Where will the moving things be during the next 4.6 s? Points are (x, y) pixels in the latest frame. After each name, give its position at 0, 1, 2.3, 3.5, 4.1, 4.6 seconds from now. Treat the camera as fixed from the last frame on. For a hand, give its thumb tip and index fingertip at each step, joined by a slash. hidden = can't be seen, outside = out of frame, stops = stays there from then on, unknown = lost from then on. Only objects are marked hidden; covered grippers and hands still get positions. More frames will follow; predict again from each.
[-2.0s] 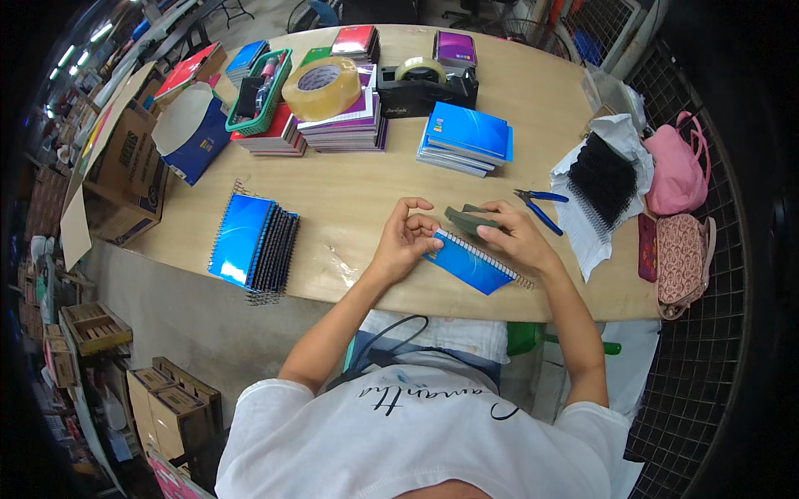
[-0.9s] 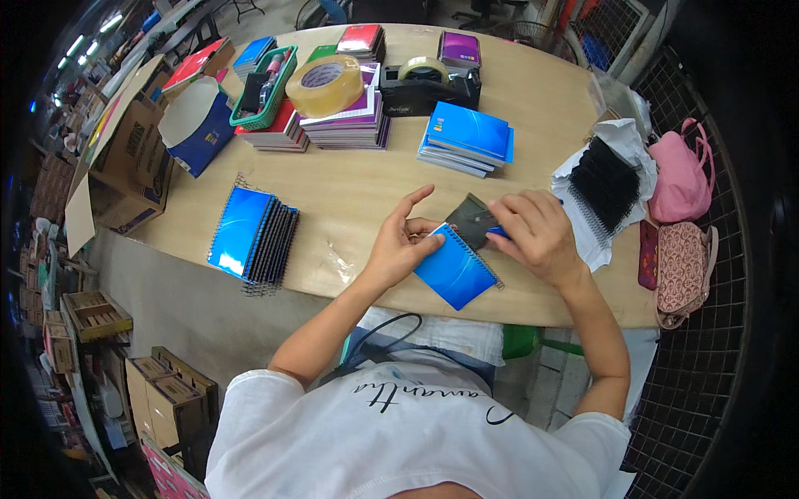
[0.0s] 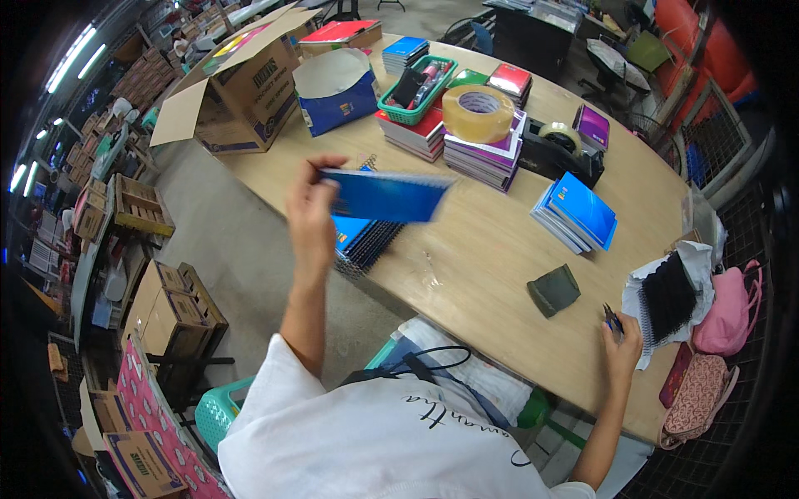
dark green rubber pad: (553, 291) (555, 271) stops
blue spiral notebook: (385, 196) (350, 213) stops
blue spiral notebook: (583, 208) (583, 208) (515, 292) (519, 291) (530, 286) (530, 295)
left hand: (329, 184)/(341, 160) (396, 175)/(415, 152) (513, 283)/(515, 271) (511, 285)/(513, 275) (527, 286)/(528, 277) (537, 310)/(526, 283)
right hand: (607, 327)/(618, 315) (546, 302)/(557, 278) (572, 312)/(571, 299) (551, 313)/(556, 301) (550, 310)/(555, 297) (556, 290)/(556, 264)

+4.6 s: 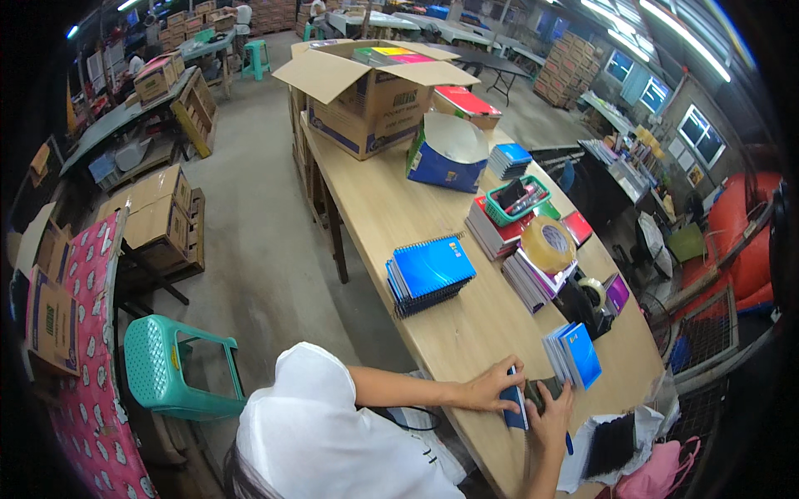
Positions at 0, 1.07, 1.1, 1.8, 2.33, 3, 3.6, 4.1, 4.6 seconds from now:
dark green rubber pad: (542, 393) (539, 422) (544, 422) (548, 410) (566, 399) stops
blue-handled cutting pliers: (568, 442) (568, 442) (568, 442) (568, 442) (568, 442) (568, 442) (578, 431) (578, 400) (558, 406)
left hand: (518, 412)/(519, 389) (518, 417)/(526, 394) (518, 418)/(526, 395) (506, 386)/(520, 366) (517, 383)/(532, 352) (520, 389)/(537, 338) (519, 387)/(534, 335) (518, 385)/(540, 335) (518, 389)/(544, 337)
right hand: (532, 406)/(542, 386) (550, 435)/(541, 414) (551, 433)/(543, 413) (561, 422)/(546, 399) (542, 408)/(558, 391) (527, 400)/(541, 390) (562, 434)/(579, 428) (558, 407)/(566, 396) (540, 416)/(548, 406)

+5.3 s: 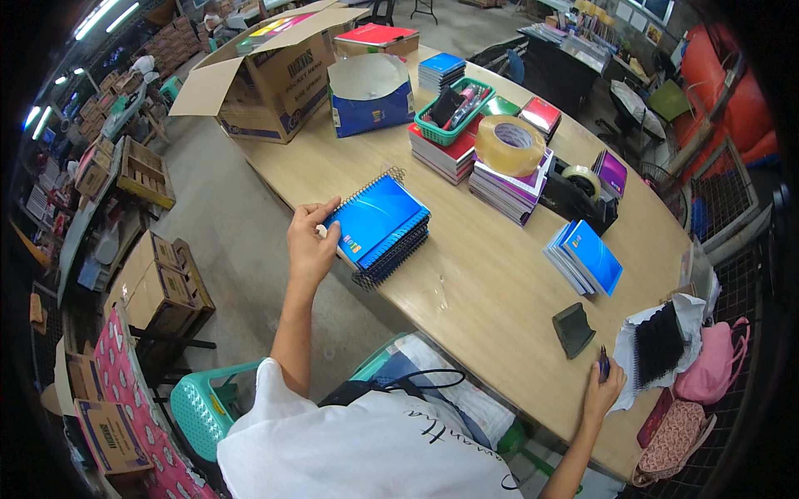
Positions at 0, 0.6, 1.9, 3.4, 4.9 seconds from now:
dark green rubber pad: (573, 329) (594, 320) (594, 321) (559, 357) (551, 331)
blue-handled cutting pliers: (603, 364) (623, 362) stops
blue spiral notebook: (594, 257) (595, 256) (533, 325) (523, 324) (540, 345)
black spiral coil: hidden hidden (567, 345) (554, 379) (546, 352)
left hand: (335, 225)/(336, 198) (587, 230)/(573, 203) (526, 312)/(529, 307) (523, 335)/(522, 310) (523, 319)/(530, 290)
right hand: (598, 367)/(609, 359) (578, 342)/(583, 333) (567, 351)/(570, 341) (555, 370)/(552, 349) (553, 334)/(549, 330)

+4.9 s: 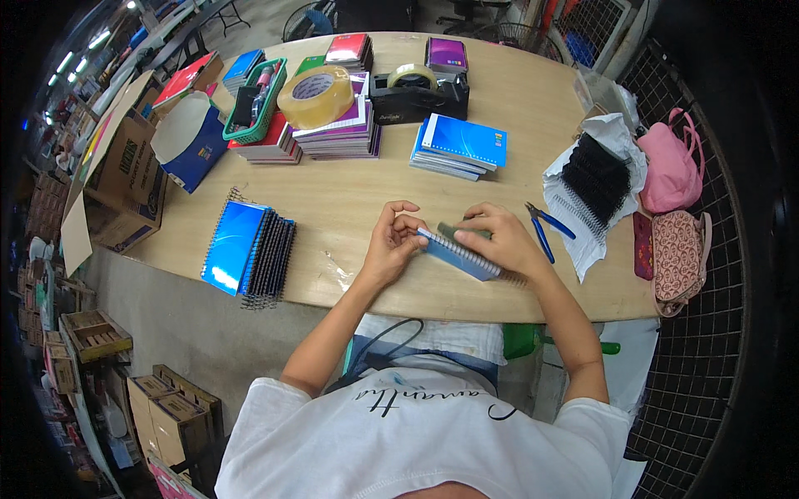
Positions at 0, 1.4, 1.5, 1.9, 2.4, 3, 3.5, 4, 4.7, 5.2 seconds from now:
dark green rubber pad: (462, 235) (453, 238) (453, 238) (453, 238) (453, 238) (453, 238) (453, 238) (473, 233) (528, 198) (523, 200)
blue-handled cutting pliers: (544, 225) (495, 207) (476, 235) (545, 220) (542, 229) (551, 238) stops
blue spiral notebook: (457, 254) (455, 274) (452, 272) (324, 224) (237, 263) (231, 243) stops
black spiral coil: (472, 256) (476, 266) (472, 262) (318, 190) hidden hidden hidden hidden hidden hidden
left hand: (427, 241)/(415, 210) (443, 243)/(426, 186) (440, 241)/(418, 184) (292, 228)/(277, 202) (264, 216)/(271, 214) (183, 249)/(221, 212) (136, 303)/(139, 245) (453, 179)/(445, 150) (430, 96)/(432, 116) (459, 175)/(466, 187)
right hand: (461, 238)/(459, 235) (486, 233)/(474, 211) (481, 237)/(476, 218) (538, 228)/(543, 210) (542, 236)/(548, 219) (276, 255)/(300, 189) (310, 247)/(334, 189) (460, 254)/(460, 227) (511, 168)/(505, 166) (467, 146)/(465, 140)

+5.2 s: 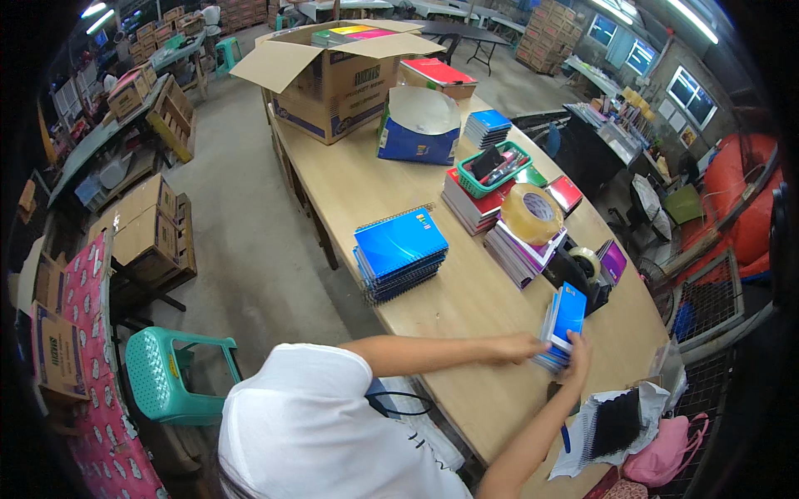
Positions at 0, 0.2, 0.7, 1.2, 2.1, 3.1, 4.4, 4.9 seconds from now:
dark green rubber pad: (566, 396) (564, 395) (557, 390) (587, 393) (584, 393) (584, 393) (547, 413) (529, 400)
blue spiral notebook: (568, 314) (569, 311) (560, 316) (557, 315) (516, 373) (510, 377) (508, 383) (507, 387)
black spiral coil: hidden hidden hidden hidden hidden (541, 412) (539, 429) (512, 426)
left hand: (551, 347)/(542, 356) (574, 371)/(562, 351) (559, 304)/(542, 285) (557, 303)/(546, 285) (509, 360)/(524, 353) (513, 363)/(512, 357) (512, 388)/(515, 357) (508, 395)/(516, 364)
right hand: (568, 331)/(568, 325) (583, 326)/(575, 305) (540, 398)/(569, 384) (561, 368)/(580, 361) (594, 428)/(602, 420) (533, 407)/(540, 401) (547, 416)/(541, 402) (528, 405)/(536, 391)

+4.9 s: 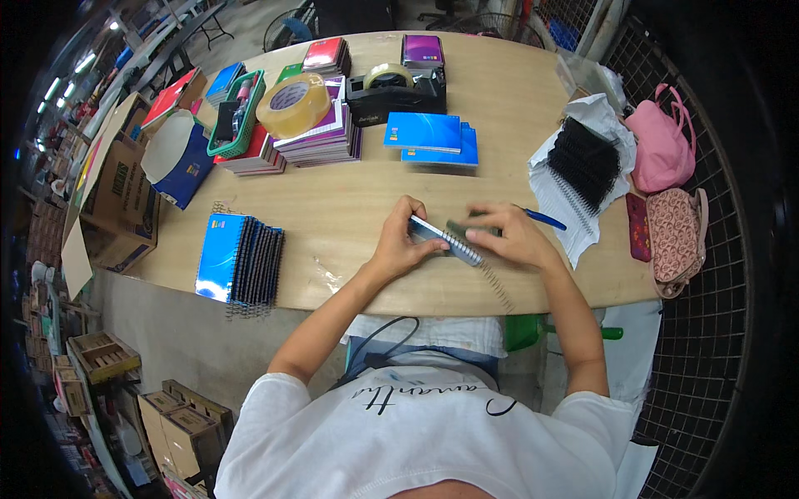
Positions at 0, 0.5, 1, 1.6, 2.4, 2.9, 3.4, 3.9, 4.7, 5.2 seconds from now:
dark green rubber pad: (471, 232) (470, 212) (453, 219) (443, 215) (441, 207) stops
blue-handled cutting pliers: (538, 217) (538, 217) (538, 217) (538, 217) (526, 213) (475, 212) (463, 230) (535, 221) (523, 227) (523, 227)
blue spiral notebook: (443, 241) (446, 240) (453, 245) (459, 245) (431, 249) (438, 262) (437, 251) (219, 254) (217, 265) (217, 265)
blue unbound notebook: (423, 131) (423, 131) (423, 131) (423, 131) (423, 131) (423, 131) (423, 131) (423, 131) (415, 131) (411, 120)
black spiral coil: (483, 267) (473, 249) (466, 248) (463, 241) (443, 231) (456, 247) (452, 239) (193, 242) hidden hidden
left hand: (448, 247)/(421, 219) (428, 228)/(409, 201) (424, 227)/(410, 196) (425, 227)/(412, 193) (409, 228)/(380, 178) (422, 236)/(398, 182) (422, 235)/(398, 184) (189, 277)/(176, 263) (404, 132)/(382, 125) (384, 110)/(373, 98)
right hand: (473, 238)/(470, 218) (470, 217)/(460, 209) (454, 220)/(447, 215) (450, 225)/(442, 208) (523, 226)/(538, 202) (469, 227)/(464, 199) (460, 245)/(461, 228) (533, 226)/(539, 212) (519, 197)/(521, 182) (567, 176)/(569, 170)

